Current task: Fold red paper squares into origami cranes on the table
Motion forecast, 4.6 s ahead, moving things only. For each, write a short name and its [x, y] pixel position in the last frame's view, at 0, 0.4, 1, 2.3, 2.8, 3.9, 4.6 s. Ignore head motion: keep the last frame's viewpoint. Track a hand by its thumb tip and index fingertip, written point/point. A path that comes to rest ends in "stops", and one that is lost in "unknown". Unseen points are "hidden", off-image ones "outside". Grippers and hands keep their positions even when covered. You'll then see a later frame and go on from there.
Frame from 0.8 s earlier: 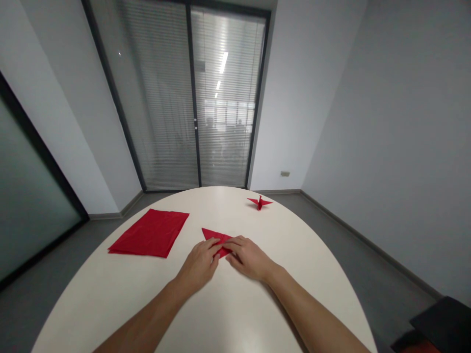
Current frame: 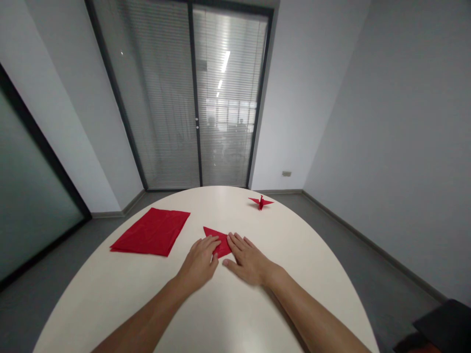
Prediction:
left hand: [214, 254]/[223, 242] [213, 253]/[222, 240] [212, 252]/[219, 250] [221, 256]/[225, 247] [211, 246]/[217, 238] [215, 247]/[220, 237] [222, 259]/[230, 250]
right hand: [223, 262]/[227, 238] [218, 273]/[219, 243] [230, 261]/[226, 255] [236, 245]/[234, 247] [235, 245]/[232, 228] unknown

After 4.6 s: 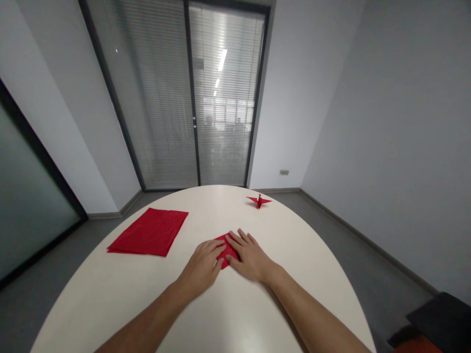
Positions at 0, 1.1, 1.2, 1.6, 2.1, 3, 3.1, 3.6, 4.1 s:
left hand: [221, 258]/[229, 249] [219, 257]/[223, 241] [219, 257]/[224, 241] [217, 254]/[223, 239] [218, 255]/[224, 244] [217, 252]/[221, 245] [216, 252]/[222, 246] [219, 255]/[224, 250] [218, 252]/[222, 254]
right hand: [228, 258]/[226, 236] [226, 263]/[224, 236] [226, 264]/[223, 237] [223, 264]/[224, 237] [223, 263]/[228, 235] [228, 255]/[224, 246] [229, 255]/[225, 247] [233, 256]/[233, 253] [233, 251]/[233, 252]

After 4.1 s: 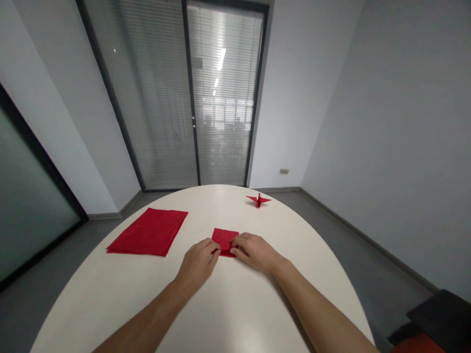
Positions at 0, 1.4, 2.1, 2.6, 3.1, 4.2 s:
right hand: [232, 250]/[232, 251] [228, 249]/[223, 244] [231, 247]/[226, 240] [232, 247]/[222, 239] [233, 247]/[226, 247] [234, 245]/[229, 247]

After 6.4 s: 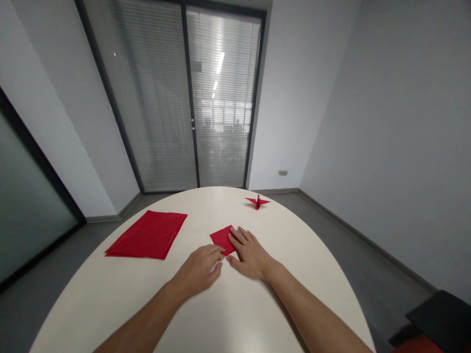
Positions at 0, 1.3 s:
left hand: [219, 262]/[225, 261] [218, 263]/[227, 251]
right hand: [229, 257]/[228, 236] [241, 261]/[221, 249]

